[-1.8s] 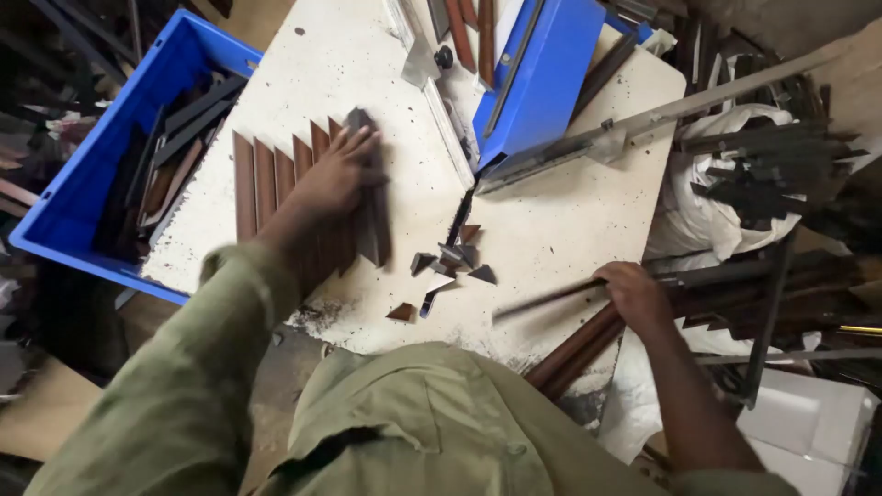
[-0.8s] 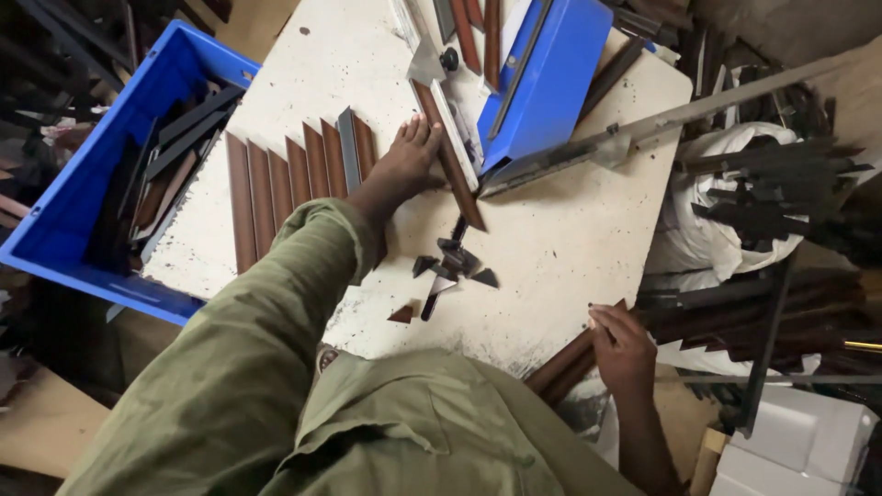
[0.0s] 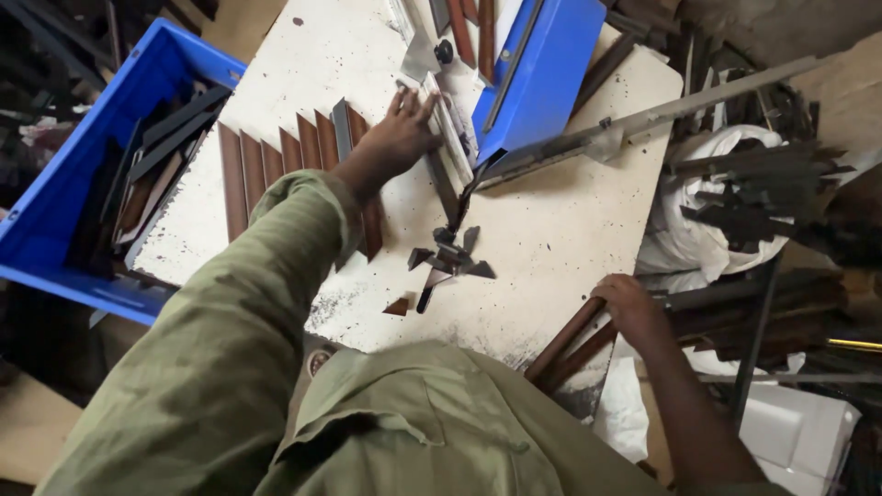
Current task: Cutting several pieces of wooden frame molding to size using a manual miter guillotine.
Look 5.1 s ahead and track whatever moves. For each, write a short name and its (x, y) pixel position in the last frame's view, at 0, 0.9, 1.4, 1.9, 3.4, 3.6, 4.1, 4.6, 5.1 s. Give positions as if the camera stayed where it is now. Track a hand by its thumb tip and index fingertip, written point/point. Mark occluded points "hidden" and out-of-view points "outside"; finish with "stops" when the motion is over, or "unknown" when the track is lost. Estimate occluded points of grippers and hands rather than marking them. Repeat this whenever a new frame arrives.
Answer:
short brown molding piece: (437, 160) (357, 159) (357, 159) (357, 159) (357, 159) (357, 159) (357, 159) (357, 159) hidden
short brown molding piece: (566, 336) (432, 167) (444, 150) (440, 151) (347, 133) (347, 133) (347, 133) (347, 133) (365, 222)
short brown molding piece: (579, 358) (579, 358) (579, 358) (577, 361) (431, 150) (430, 138) (420, 152) (326, 220) (334, 216)
bunch of mitered molding pieces: (280, 174) (280, 174) (280, 174) (280, 174) (280, 174) (280, 174) (280, 174) (244, 270) (276, 267)
left hand: (432, 146)/(439, 144) (409, 188)/(432, 155) (442, 175)/(437, 121) (427, 152)/(436, 130) (428, 146)/(420, 109) (435, 134)/(423, 95) (409, 155)/(416, 156) (220, 240)/(184, 226) (290, 226)/(262, 210)
right hand: (611, 301)/(597, 293) (563, 320)/(564, 308) (616, 325)/(619, 317) (619, 342)/(602, 319) (592, 328)/(597, 314) (600, 327)/(603, 316) (565, 318)/(565, 307) (382, 213)/(389, 182) (363, 236)/(383, 209)

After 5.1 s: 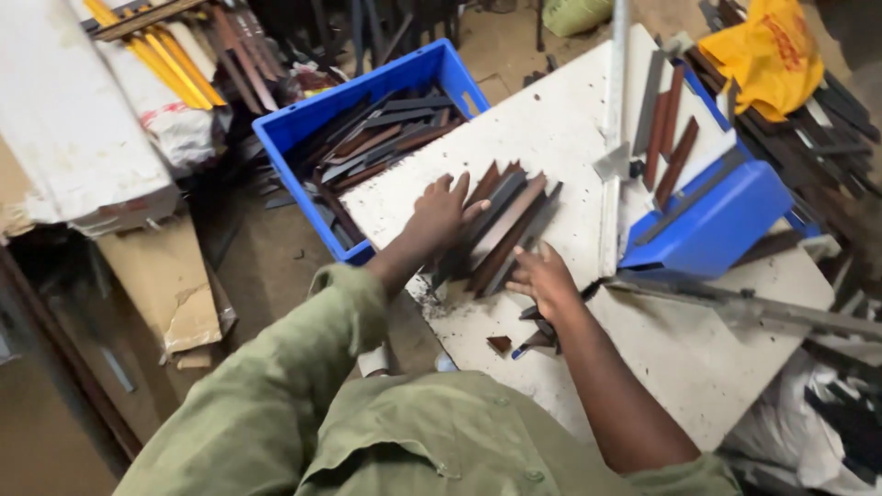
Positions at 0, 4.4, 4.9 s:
long dark gray molding strip: hidden (97, 353) outside
left hand: (484, 205)/(465, 183) (292, 471)/(305, 456) outside
right hand: (517, 249)/(535, 241) (236, 453)/(257, 422) outside

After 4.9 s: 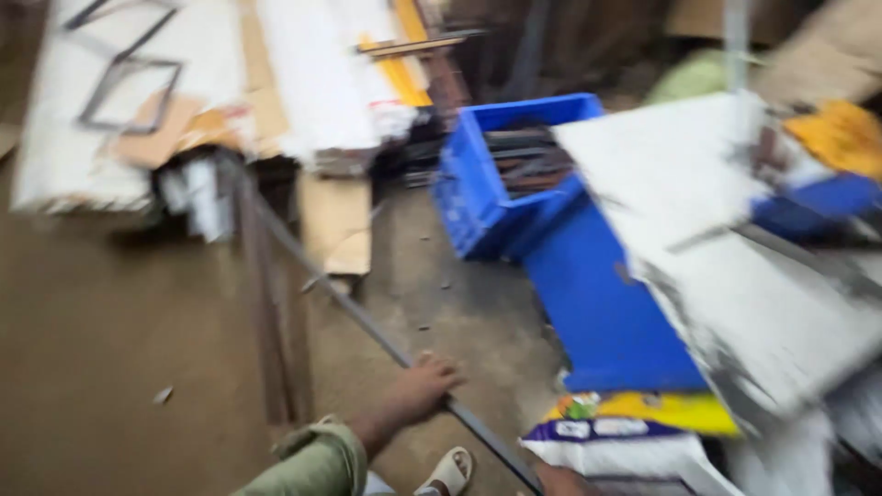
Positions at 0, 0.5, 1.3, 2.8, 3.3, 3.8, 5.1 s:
long dark gray molding strip: (393, 351) (541, 436) (670, 476) hidden hidden hidden hidden
long brown molding strip: hidden hidden hidden (428, 297) (495, 210) (564, 206) (558, 186)
left hand: (446, 401)/(454, 379) (510, 414)/(504, 410) (492, 367)/(495, 353) (392, 254)/(392, 252) (402, 136)/(402, 143) (431, 164)/(433, 155) (584, 204)/(607, 203)

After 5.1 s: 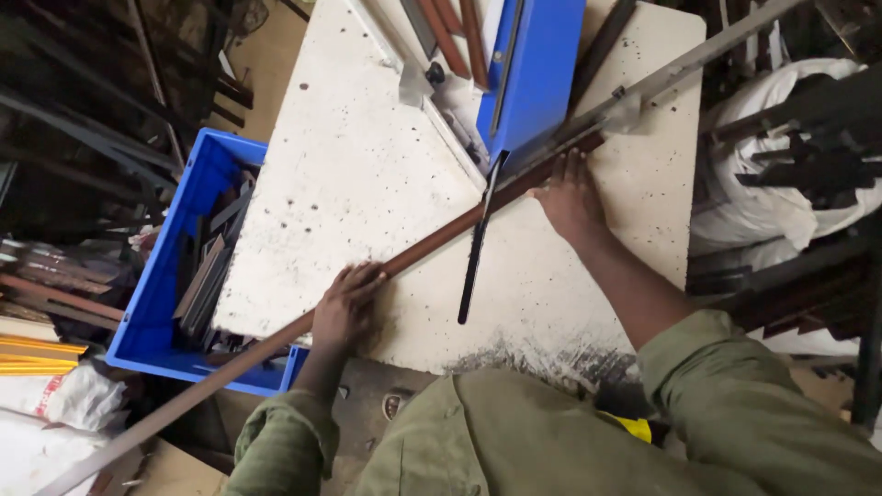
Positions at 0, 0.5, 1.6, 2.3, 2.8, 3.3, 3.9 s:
long brown molding strip: (324, 314) (281, 354) (385, 294) (335, 312) (333, 365) (378, 304) (355, 297)
short brown molding piece: hidden (551, 263) (602, 312) stops
left hand: (367, 299)/(384, 273) (375, 311)/(388, 283) (370, 317)/(378, 300) (373, 300)/(380, 285) (433, 324)/(441, 311) (356, 331)/(366, 311) (364, 304)/(375, 286)
right hand: (530, 191)/(565, 154) (534, 267)/(541, 228) (546, 194)/(565, 165) (547, 195)/(561, 164) (510, 296)/(513, 258) (542, 209)/(562, 174) (546, 185)/(567, 151)

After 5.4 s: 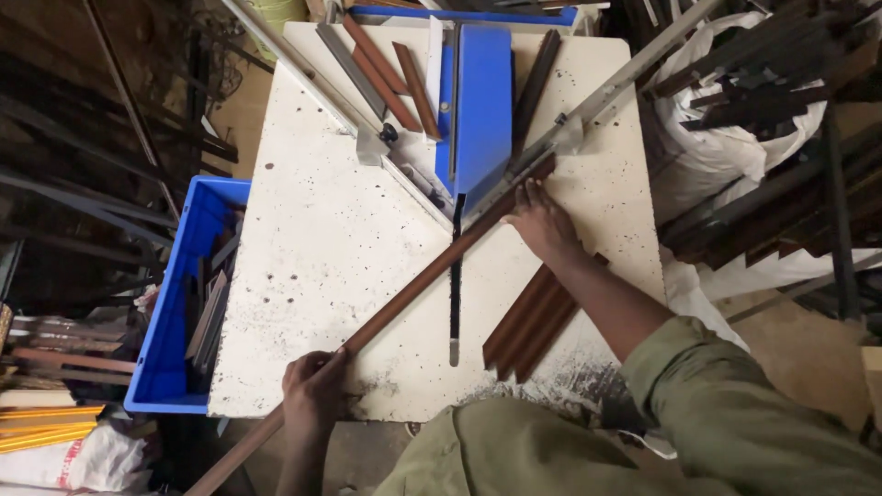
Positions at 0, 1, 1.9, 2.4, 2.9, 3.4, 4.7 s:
long brown molding strip: (365, 335) (286, 378) (373, 323) (373, 306) (331, 324) (319, 379) (319, 339)
short brown molding piece: hidden (505, 216) (526, 285) stops
left hand: (337, 369)/(342, 347) (346, 338)/(351, 323) (358, 354)/(361, 330) (341, 338)/(342, 324) (345, 325)/(347, 314) (404, 328)/(407, 312) (356, 322)/(361, 306)
right hand: (505, 220)/(525, 183) (496, 240)/(504, 190) (492, 222)/(510, 188) (493, 219)/(511, 188) (497, 210)/(513, 179) (481, 305)/(491, 265) (496, 206)/(524, 160)

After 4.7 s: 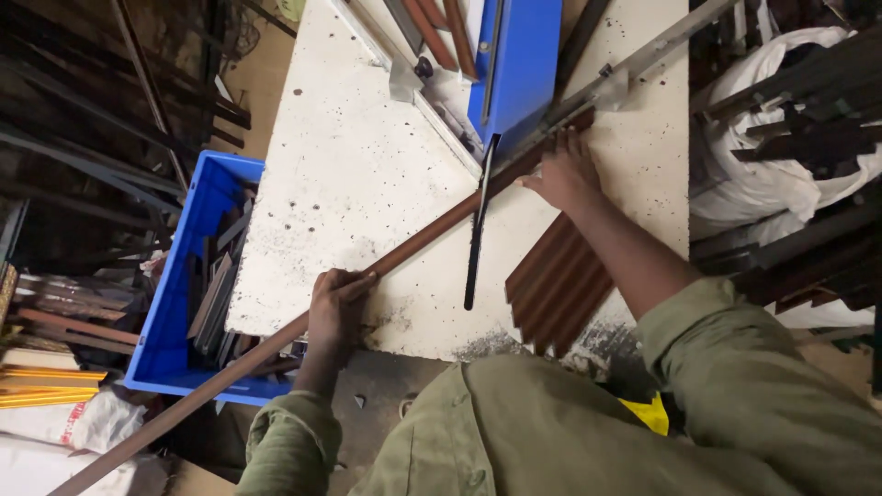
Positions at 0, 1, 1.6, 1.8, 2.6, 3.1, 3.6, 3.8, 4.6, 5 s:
long brown molding strip: (331, 303) (380, 304) (335, 302) (325, 298) (349, 321) (376, 285) (327, 307) (321, 307) (368, 318) (375, 283)
left hand: (369, 290)/(375, 273) (407, 291)/(417, 270) (370, 285)/(377, 271) (373, 276)/(379, 264) (447, 258)/(457, 246) (367, 306)/(371, 285) (374, 284)/(376, 269) (376, 284)/(374, 269) (442, 269)/(456, 253) (375, 294)/(381, 273)
right hand: (520, 180)/(554, 133) (519, 209)/(537, 175) (516, 185)/(555, 140) (519, 180)/(552, 143) (485, 251)/(509, 211) (522, 197)/(547, 157) (518, 181)/(554, 140) (521, 183)/(541, 162) (499, 232)/(520, 195) (518, 198)/(538, 162)

